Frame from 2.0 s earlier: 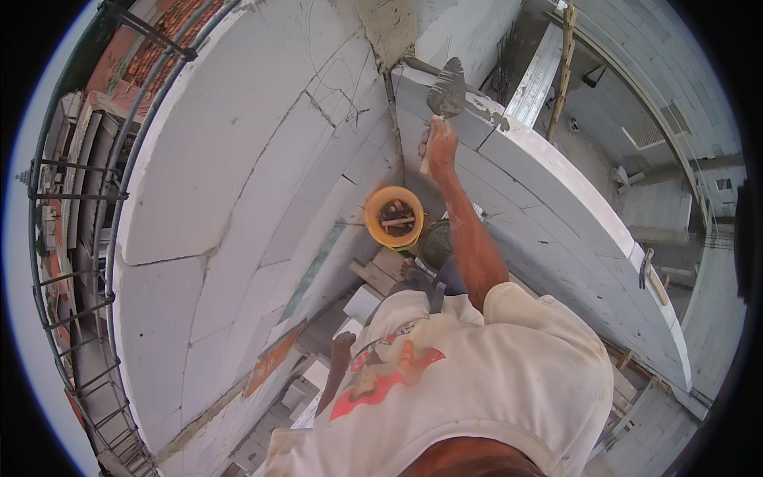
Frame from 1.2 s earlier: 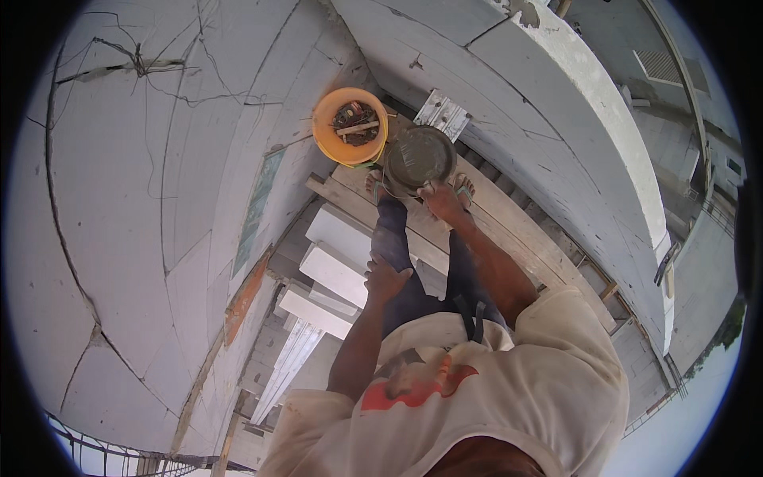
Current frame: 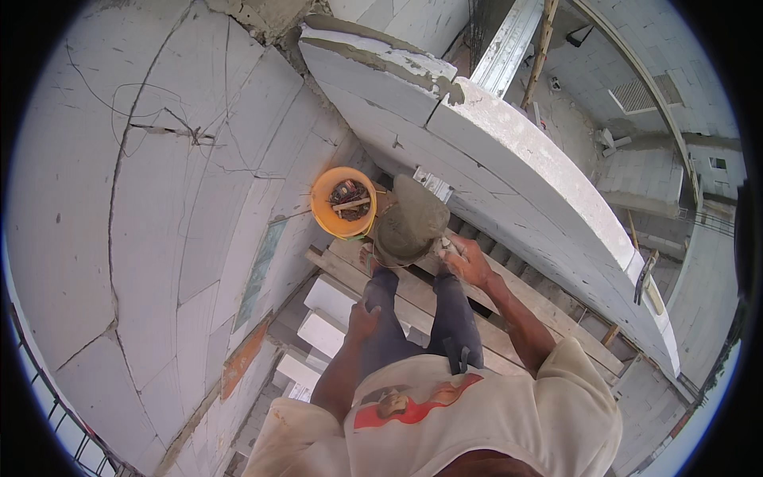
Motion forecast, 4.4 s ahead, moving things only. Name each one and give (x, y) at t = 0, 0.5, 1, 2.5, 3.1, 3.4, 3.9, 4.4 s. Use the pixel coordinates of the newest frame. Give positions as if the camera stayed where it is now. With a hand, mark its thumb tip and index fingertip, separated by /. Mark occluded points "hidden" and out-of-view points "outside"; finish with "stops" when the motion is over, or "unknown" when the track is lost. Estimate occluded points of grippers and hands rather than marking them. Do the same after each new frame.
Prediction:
steel trowel with wooden handle: (420, 212) (455, 83) (500, 129) (415, 249) (514, 161) (540, 144) (594, 219) (561, 201)
left hand: (379, 308)/(364, 298) (328, 288)/(324, 283) (317, 311)/(313, 310) (392, 321)/(367, 318) (334, 288)/(330, 282) (317, 284)/(317, 285) (302, 308)/(297, 313) (300, 284)/(302, 284)
right hand: (441, 255)/(438, 247) (481, 142)/(487, 128) (474, 188)/(496, 170) (427, 267)/(433, 264) (515, 233)/(518, 232) (557, 208)/(565, 197) (566, 255)/(579, 247) (527, 225)/(516, 223)

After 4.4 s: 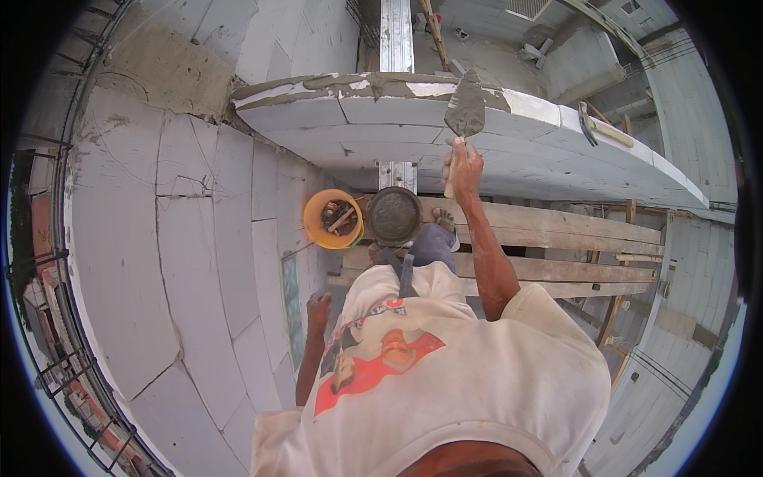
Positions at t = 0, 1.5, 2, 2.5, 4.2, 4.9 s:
steel trowel with wooden handle: (466, 110) (411, 188) (412, 211) (355, 281) (360, 250) (365, 248)
white aerated concrete block: (393, 342) (393, 342) (393, 342) (393, 342) (398, 322) (387, 303)
left hand: (328, 294)/(330, 295) (429, 286)/(430, 298) (449, 292)/(460, 290) (458, 337)/(470, 331) (450, 343)/(460, 350) (442, 315)/(442, 342)
right hand: (452, 142)/(447, 147) (423, 199)/(433, 199) (438, 216)/(441, 209) (381, 274)/(372, 272) (373, 262)/(377, 252) (381, 258)/(388, 253)

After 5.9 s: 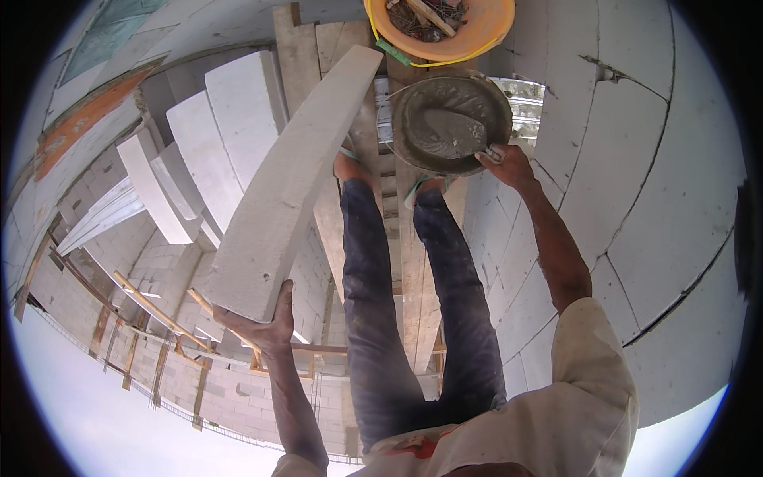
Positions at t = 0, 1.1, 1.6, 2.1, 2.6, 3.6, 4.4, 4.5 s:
steel trowel with wooden handle: (457, 132) (345, 174) (302, 166) (404, 250) (440, 135) (362, 117) (396, 100) (429, 123)
white aerated concrete block: (286, 191) (262, 203) (256, 212) (260, 197) (275, 188) (269, 196) (278, 190) (279, 192)
left hand: (289, 283)/(219, 284) (307, 264)/(228, 263) (305, 262)/(224, 260) (298, 266)/(216, 267) (284, 276)/(214, 275) (289, 286)/(224, 284) (276, 284)/(248, 277) (275, 288)/(250, 280)
right hand: (478, 155)/(488, 150) (413, 239)/(418, 210) (413, 244)/(417, 209) (445, 286)/(451, 273) (454, 161)/(460, 160) (415, 174)/(417, 162) (433, 149)/(434, 128) (452, 170)/(457, 153)

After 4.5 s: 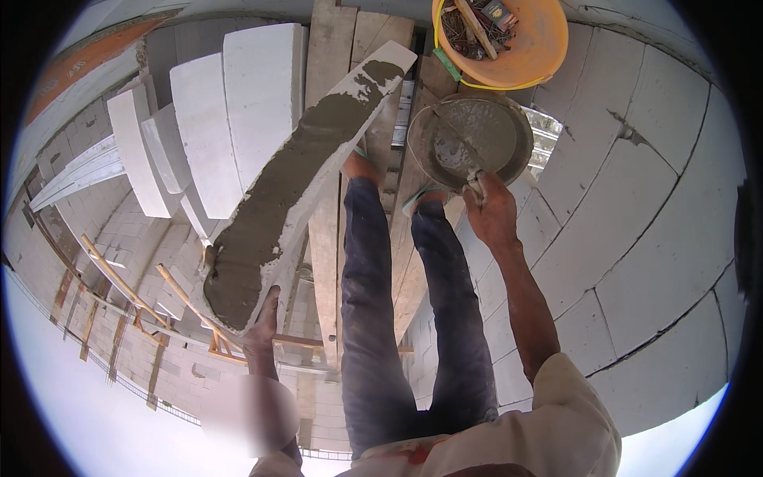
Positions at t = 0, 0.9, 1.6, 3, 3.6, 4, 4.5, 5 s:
steel trowel with wooden handle: (457, 140) (447, 106) (423, 118) (474, 146) (333, 228) (517, 201) (466, 142) (517, 235)
white aerated concrete block: (298, 185) (296, 177) (300, 179) (316, 139) (326, 150) (309, 178) (312, 171) (367, 173)
left hand: (269, 287)/(242, 275) (261, 290)/(240, 275) (259, 291)/(240, 279) (329, 233)/(223, 207) (353, 249)/(267, 229) (331, 256)/(244, 249) (343, 260)/(241, 251) (388, 240)/(279, 221)
right hand: (469, 190)/(477, 175) (472, 157)/(474, 153) (429, 166)/(437, 147) (467, 189)/(472, 192) (448, 258)/(439, 239) (509, 237)/(516, 230) (481, 187)/(490, 190) (554, 277)/(559, 261)

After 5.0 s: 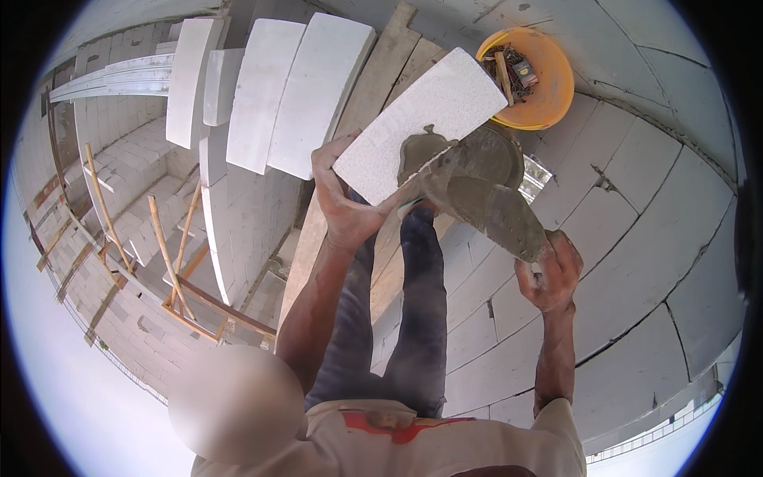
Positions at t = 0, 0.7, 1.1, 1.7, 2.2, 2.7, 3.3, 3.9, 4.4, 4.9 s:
steel trowel with wooden handle: (498, 215) (527, 135) (482, 172) (460, 167) stops
white aerated concrete block: (417, 129) (407, 132) (385, 113) (341, 87) (326, 74) (327, 59) (308, 149) (429, 379) outside (650, 457)
left hand: (412, 182)/(351, 137) (402, 182)/(345, 136) (395, 174)/(328, 147) (360, 131)/(290, 142) (377, 234)/(358, 187) (336, 85)/(379, 59) (189, 215)/(204, 139) (237, 341)/(358, 330) unknown
right hand: (522, 248)/(528, 229) (539, 197)/(552, 175) (472, 212)/(481, 206) (375, 133)/(411, 105) (385, 102)/(414, 89) (377, 91)/(395, 71) (334, 151)/(329, 118) (450, 401)/(489, 385) outside outside

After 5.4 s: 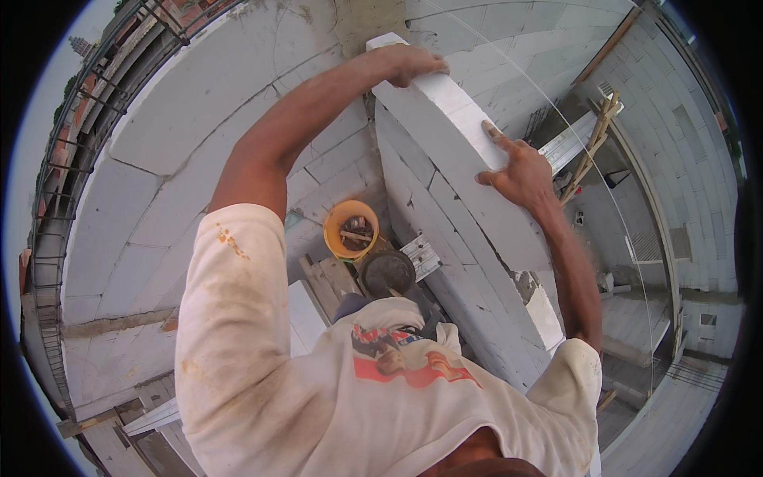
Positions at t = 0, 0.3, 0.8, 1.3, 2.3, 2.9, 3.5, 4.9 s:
white aerated concrete block: (459, 143) (456, 142) (451, 135) (479, 168) (464, 166) (475, 160) (480, 160) (473, 163)
hammer with wooden handle: (573, 382) (573, 382) (573, 382) (573, 382) (573, 382) (570, 379) (586, 352) (455, 98)
left hand: (400, 76)/(443, 72) (402, 75)/(444, 70) (404, 83)/(443, 72) (398, 76)/(433, 62) (386, 81)/(431, 62) (397, 84)/(437, 65) (406, 118)/(451, 84) (449, 165)/(470, 108)
right hand: (487, 180)/(492, 130) (487, 177)/(490, 128) (485, 177)/(489, 129) (522, 254)/(573, 209) (557, 332)/(583, 317) (567, 402)/(581, 387) (581, 358)/(578, 359) (456, 107)/(452, 97)

